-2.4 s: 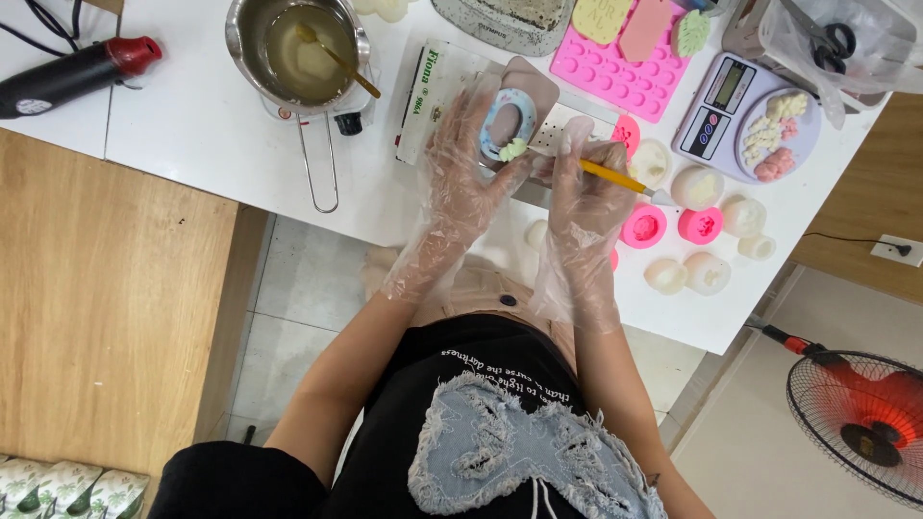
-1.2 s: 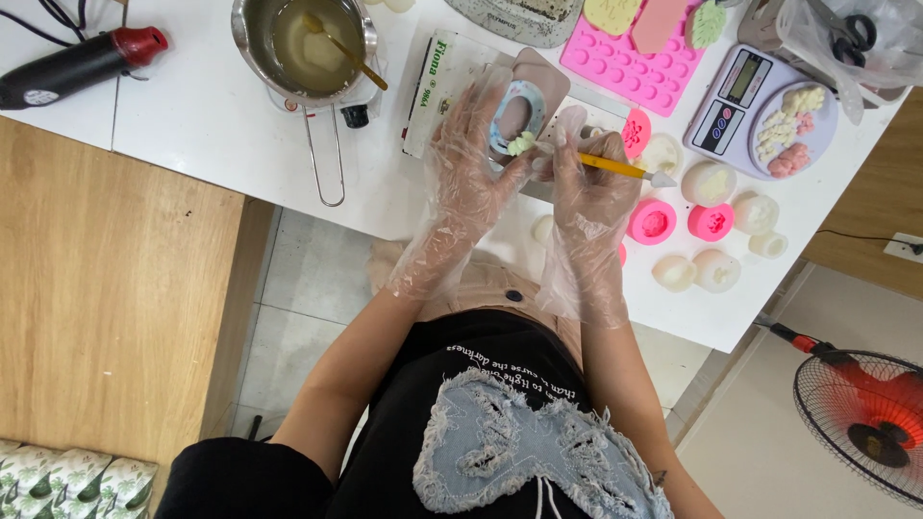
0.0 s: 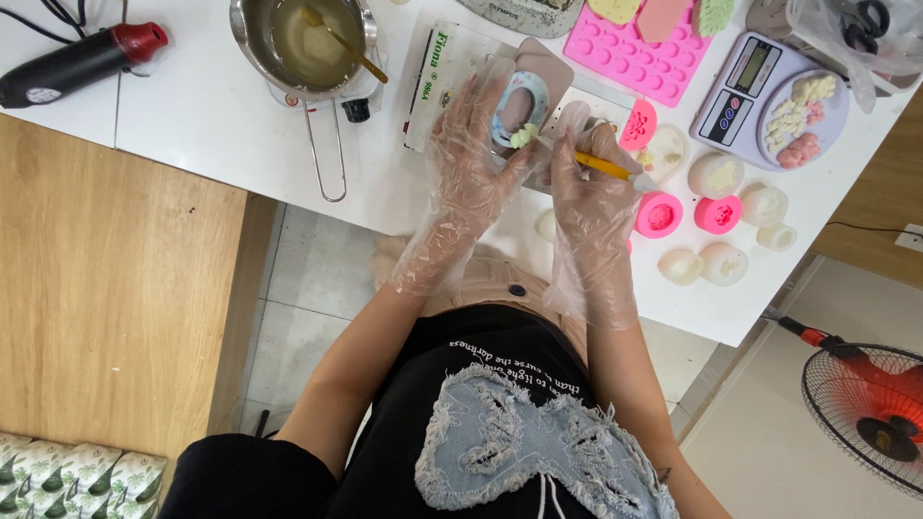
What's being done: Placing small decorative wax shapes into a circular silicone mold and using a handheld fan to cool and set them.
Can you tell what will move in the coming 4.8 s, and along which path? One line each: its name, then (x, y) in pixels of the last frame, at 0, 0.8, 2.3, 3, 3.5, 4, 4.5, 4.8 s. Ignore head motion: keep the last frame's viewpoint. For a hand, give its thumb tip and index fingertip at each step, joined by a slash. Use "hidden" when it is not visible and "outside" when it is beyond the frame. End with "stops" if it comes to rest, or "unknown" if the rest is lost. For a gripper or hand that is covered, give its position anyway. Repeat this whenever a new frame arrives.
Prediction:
yellow-handled sculpting tool: (598, 164) (622, 160) (683, 166) (778, 171) (902, 212) outside (579, 211) (397, 93)
blue wax ring with green decoration: (519, 111) (522, 111) (524, 114) (524, 80) stops
left hand: (536, 148)/(496, 77) (540, 147)/(498, 76) (541, 151)/(501, 78) (527, 168)/(542, 154) (538, 134)/(498, 87) (762, 200)/(743, 149) (307, 161)/(280, 146) (343, 112)/(375, 111)
right hand: (560, 135)/(571, 156) (578, 127)/(586, 153) (619, 128)/(628, 153) (676, 123)/(677, 152) (759, 150)/(746, 145) (859, 209)/(820, 188) (526, 139)/(497, 129) (398, 64)/(397, 70)

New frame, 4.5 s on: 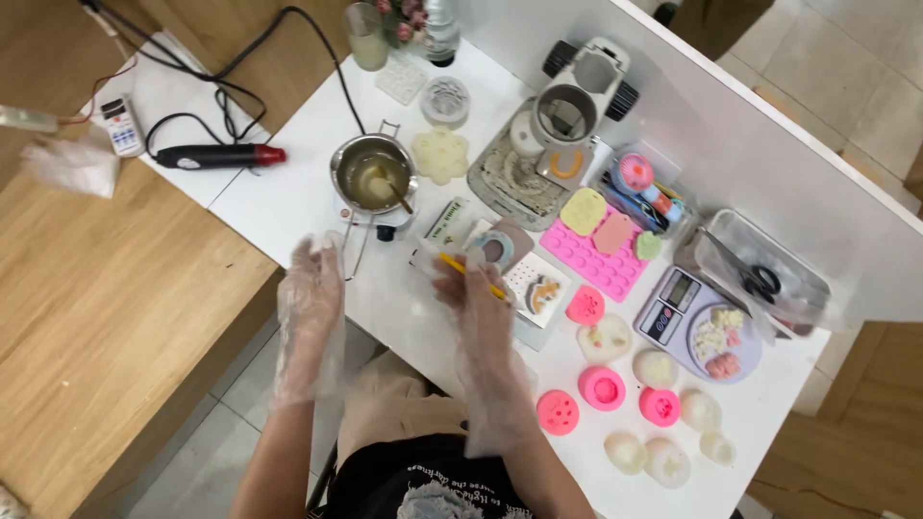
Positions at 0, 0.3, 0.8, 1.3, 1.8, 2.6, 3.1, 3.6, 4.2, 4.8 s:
yellow-handled sculpting tool: (470, 275) (403, 219) (367, 206) (426, 257) (610, 261) (600, 256) stops
blue wax ring with green decoration: (493, 249) (493, 249) (493, 249) (493, 249) (493, 249) (493, 249) (493, 249) (493, 249) (519, 284) (523, 281)
blue and pink handheld fan: (640, 179) (640, 179) (640, 179) (640, 179) (640, 179) (619, 152) (636, 192) (621, 288) (551, 325) (546, 323)
left hand: (330, 241)/(317, 235) (368, 238)/(391, 247) (370, 228)/(388, 239) (365, 232)/(386, 244) (283, 214)/(275, 230) (283, 207)/(259, 201) (437, 195)/(418, 170) (517, 284)/(512, 242) (522, 317)/(524, 250) (518, 314)/(527, 249)
right hand: (475, 267)/(459, 260) (414, 218)/(413, 223) (384, 213)/(385, 205) (432, 286)/(431, 260) (573, 263)/(621, 245) (644, 165)/(651, 159) (646, 223)/(628, 224) (601, 301)/(620, 303) (536, 329)/(538, 346) (532, 319)/(539, 329)

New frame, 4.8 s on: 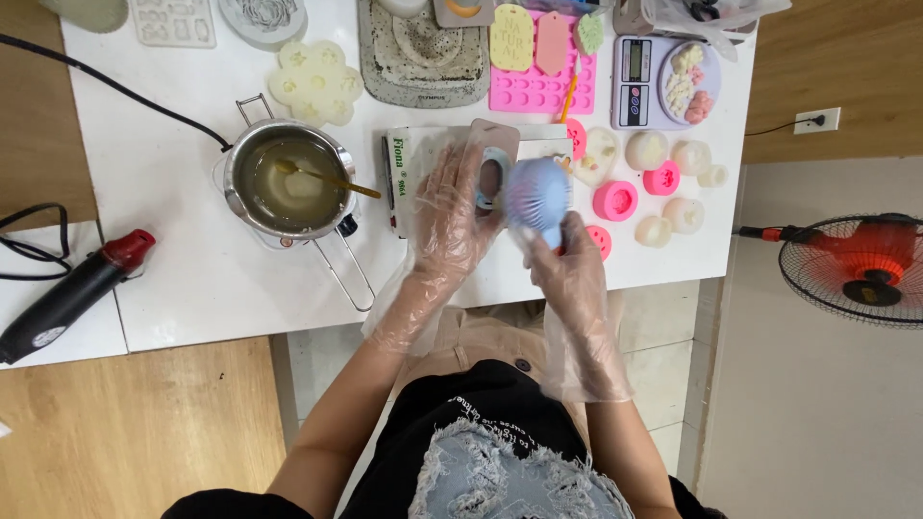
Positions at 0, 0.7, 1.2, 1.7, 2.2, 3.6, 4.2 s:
blue wax ring with green decoration: (490, 179) (484, 179) (434, 193) (459, 181) (487, 175) (484, 159) (486, 161)
blue and pink handheld fan: (538, 200) (544, 185) (545, 179) (571, 171) (584, 179) (551, 181) (555, 182)
left hand: (506, 216)/(473, 140) (494, 218)/(471, 139) (449, 227)/(413, 150) (479, 210)/(443, 140) (502, 207)/(475, 134) (503, 203)/(496, 177) (509, 202)/(501, 194)
right hand: (531, 223)/(540, 221) (528, 215)/(531, 211) (511, 215)/(528, 202) (547, 220)/(540, 229) (560, 226)/(551, 208) (540, 221)/(563, 204) (543, 220)/(567, 208)

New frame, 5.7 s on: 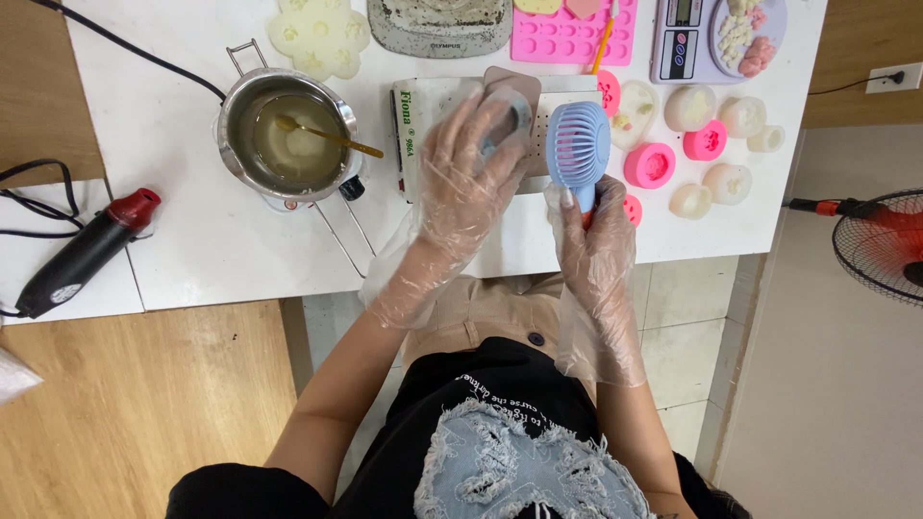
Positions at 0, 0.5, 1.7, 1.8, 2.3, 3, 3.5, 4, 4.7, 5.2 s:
blue wax ring with green decoration: (502, 123) (503, 122) (547, 164) (587, 191) (686, 363) (545, 102) (522, 127) (507, 123) (510, 118) (516, 120)
blue and pink handheld fan: (578, 150) (573, 150) (698, 152) (731, 158) (814, 194) (640, 130) (647, 137) (608, 157) stops
left hand: (521, 164)/(525, 135) (521, 164)/(529, 152) (570, 213)/(503, 107) (606, 257)/(541, 117) (612, 411)/(672, 295) (564, 149)/(530, 35) (541, 163)/(516, 77) (511, 156)/(501, 91) (496, 145)/(499, 95) (499, 130)/(500, 90)
right hand: (563, 194)/(590, 179) (564, 194)/(587, 179) (667, 203)/(643, 181) (699, 213)/(667, 189) (754, 266)/(724, 236) (619, 183)/(637, 163) (615, 191)/(636, 178) (589, 203)/(611, 188) stops

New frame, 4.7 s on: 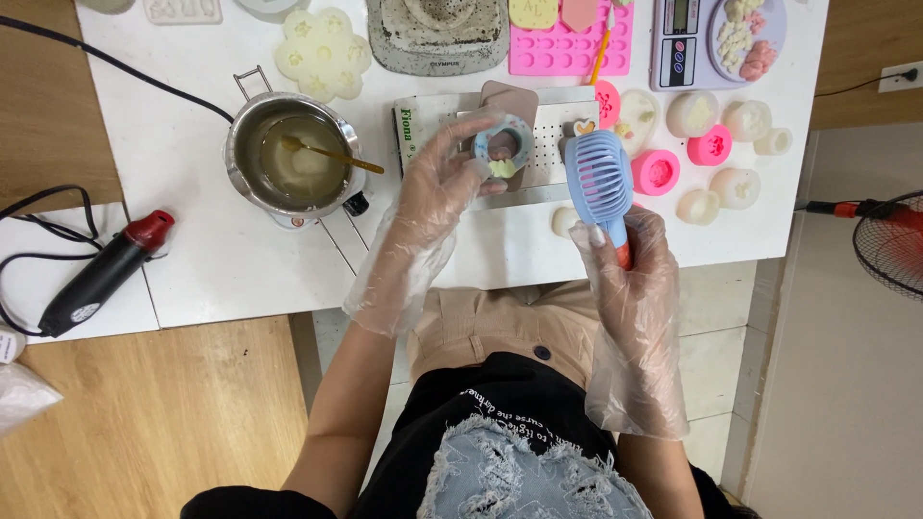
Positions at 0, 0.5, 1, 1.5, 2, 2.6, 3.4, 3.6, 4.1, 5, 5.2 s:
blue wax ring with green decoration: (502, 146) (508, 148) (508, 144) (508, 143) (503, 149) (478, 144) (498, 144) (502, 152) (543, 192) (608, 221) (629, 228)
blue and pink handheld fan: (598, 183) (596, 185) (599, 183) (594, 184) (580, 181) (587, 157) (662, 172) (733, 171) (682, 170) (755, 111) (804, 106)
left hand: (489, 172)/(491, 125) (492, 158)/(492, 120) (498, 163)/(494, 113) (497, 156)/(490, 114) (483, 139)/(488, 111) (492, 159)/(455, 110) (511, 179)/(448, 124) (476, 187)/(456, 113) (538, 223)/(507, 117) (622, 259)/(591, 163) (639, 261)/(627, 184)
right hand: (585, 231)/(607, 214) (585, 232)/(605, 214) (587, 230)/(607, 214) (589, 231)/(603, 213) (574, 229)/(584, 216) (562, 224)/(586, 190) (663, 242)/(652, 206) (721, 246)/(695, 225) (676, 243)/(659, 236) (750, 208)/(726, 162) (803, 206)/(759, 149)

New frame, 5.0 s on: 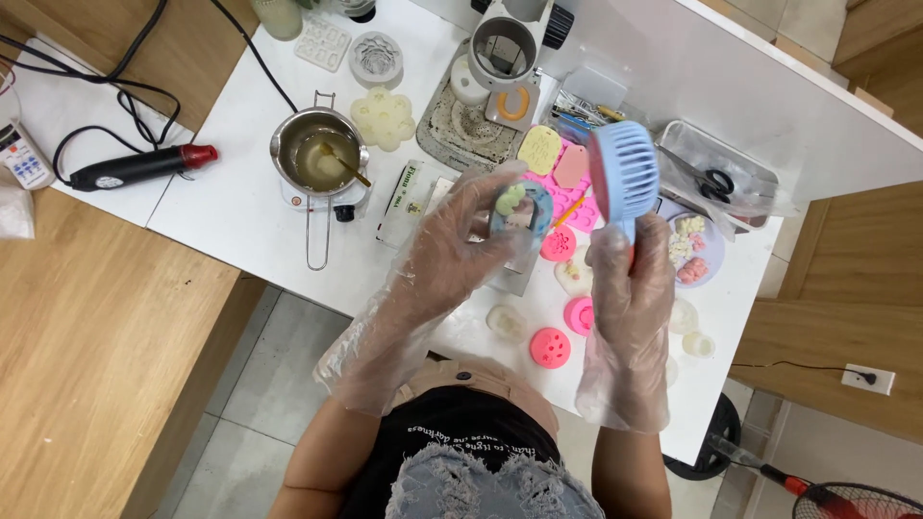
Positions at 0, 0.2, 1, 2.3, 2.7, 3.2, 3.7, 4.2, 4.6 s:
blue wax ring with green decoration: (521, 211) (530, 214) (492, 215) (555, 210) (579, 219) (542, 200) (504, 195) (483, 209) (477, 233)
blue and pink handheld fan: (623, 176) (646, 173) (678, 207) (651, 189) (630, 209) (673, 201) (674, 201) (670, 202) (634, 135)
left hand: (523, 236)/(520, 172) (532, 238)/(535, 186) (492, 229)/(488, 192) (561, 229)/(547, 188) (594, 257)/(580, 182) (542, 244)/(531, 169) (499, 235)/(489, 160) (484, 241)/(471, 182) (475, 259)/(461, 210)
right hand: (613, 233)/(613, 216) (638, 230)/(630, 208) (660, 246)/(617, 240) (638, 229)/(626, 218) (638, 245)/(648, 217) (639, 245)/(629, 234) (638, 233)/(617, 232) (654, 226)/(629, 234) (646, 153)/(638, 166)

